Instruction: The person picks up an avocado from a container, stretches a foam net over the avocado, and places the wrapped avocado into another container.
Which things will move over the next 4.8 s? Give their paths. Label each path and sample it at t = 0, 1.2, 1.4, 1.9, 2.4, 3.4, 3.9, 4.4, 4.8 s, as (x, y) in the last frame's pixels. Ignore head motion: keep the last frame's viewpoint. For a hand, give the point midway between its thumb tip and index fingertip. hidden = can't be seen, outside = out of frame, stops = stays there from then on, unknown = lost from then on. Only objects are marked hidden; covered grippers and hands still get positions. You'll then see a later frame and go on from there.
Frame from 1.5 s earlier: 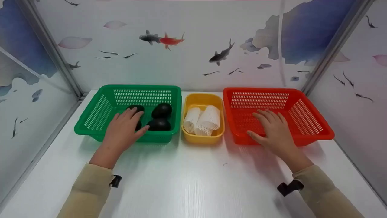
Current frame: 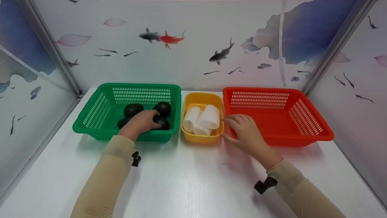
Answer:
dark avocado: (161, 124) (160, 118) (158, 116) (157, 111) (164, 112) (183, 126) (189, 128) (195, 133) (197, 142)
left hand: (164, 120) (166, 118) (164, 116) (162, 111) (169, 113) (189, 127) (195, 131) (196, 129) (197, 137)
right hand: (224, 129) (209, 130) (209, 130) (207, 130) (207, 129) (203, 132) (201, 133) (204, 137) (206, 145)

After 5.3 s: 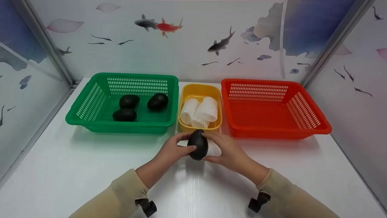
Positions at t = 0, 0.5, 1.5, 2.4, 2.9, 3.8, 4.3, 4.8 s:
dark avocado: (198, 145) (198, 151) (199, 153) stops
left hand: (198, 140) (199, 147) (199, 148) (195, 138) (196, 132) (199, 126) (202, 123) (204, 121)
right hand: (205, 147) (205, 153) (207, 153) (209, 145) (210, 136) (212, 123) (212, 120) (213, 117)

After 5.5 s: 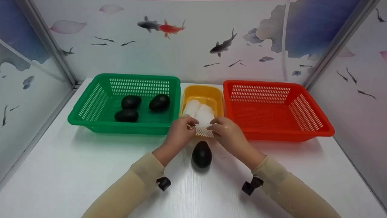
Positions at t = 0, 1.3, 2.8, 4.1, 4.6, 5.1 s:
white foam net sleeve: (204, 122) (203, 119) (198, 130) (201, 136) stops
left hand: (200, 127) (204, 126) (196, 148) (191, 157) (200, 160) (197, 160)
right hand: (212, 131) (212, 130) (210, 157) (209, 161) (205, 162) (207, 158)

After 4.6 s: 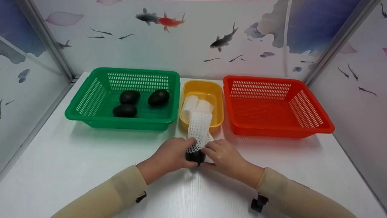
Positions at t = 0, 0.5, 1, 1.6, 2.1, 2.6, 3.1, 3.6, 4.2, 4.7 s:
white foam net sleeve: (200, 131) (201, 132) (194, 131) (194, 131) (196, 130) (203, 135) (201, 139) (197, 139) (194, 139) (198, 140)
right hand: (204, 158) (206, 154) (213, 144) (210, 144) (215, 141) (212, 156) (209, 157) (207, 157) stops

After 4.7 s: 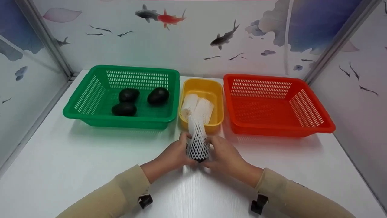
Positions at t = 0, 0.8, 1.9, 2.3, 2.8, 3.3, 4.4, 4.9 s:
dark avocado: (198, 150) (198, 146) (207, 126) (210, 122) (215, 121) (227, 122) (253, 112) (259, 109)
white foam net sleeve: (198, 139) (200, 137) (211, 120) (212, 115) (216, 113) (230, 113) (255, 104) (256, 101)
left hand: (197, 150) (199, 146) (199, 123) (202, 120) (209, 122) (222, 124) (240, 117) (248, 128)
right hand: (205, 153) (208, 152) (217, 133) (223, 125) (222, 123) (230, 120) (256, 112) (260, 106)

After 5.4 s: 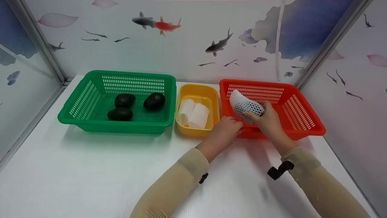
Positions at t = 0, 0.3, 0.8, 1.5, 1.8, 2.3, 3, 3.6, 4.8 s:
dark avocado: (250, 111) (247, 111) (245, 111) (243, 114) (240, 116) (239, 116) (238, 117) (238, 117) hidden
white foam net sleeve: (245, 107) (243, 108) (242, 109) (239, 111) (238, 112) (238, 113) (238, 115) (240, 110) (240, 110)
left hand: (244, 134) (244, 133) (244, 135) (244, 133) (244, 133) (245, 132) (240, 126) (225, 122) (185, 112)
right hand: (252, 109) (248, 107) (249, 107) (246, 114) (245, 118) (246, 118) (248, 115) (243, 115) (225, 115)

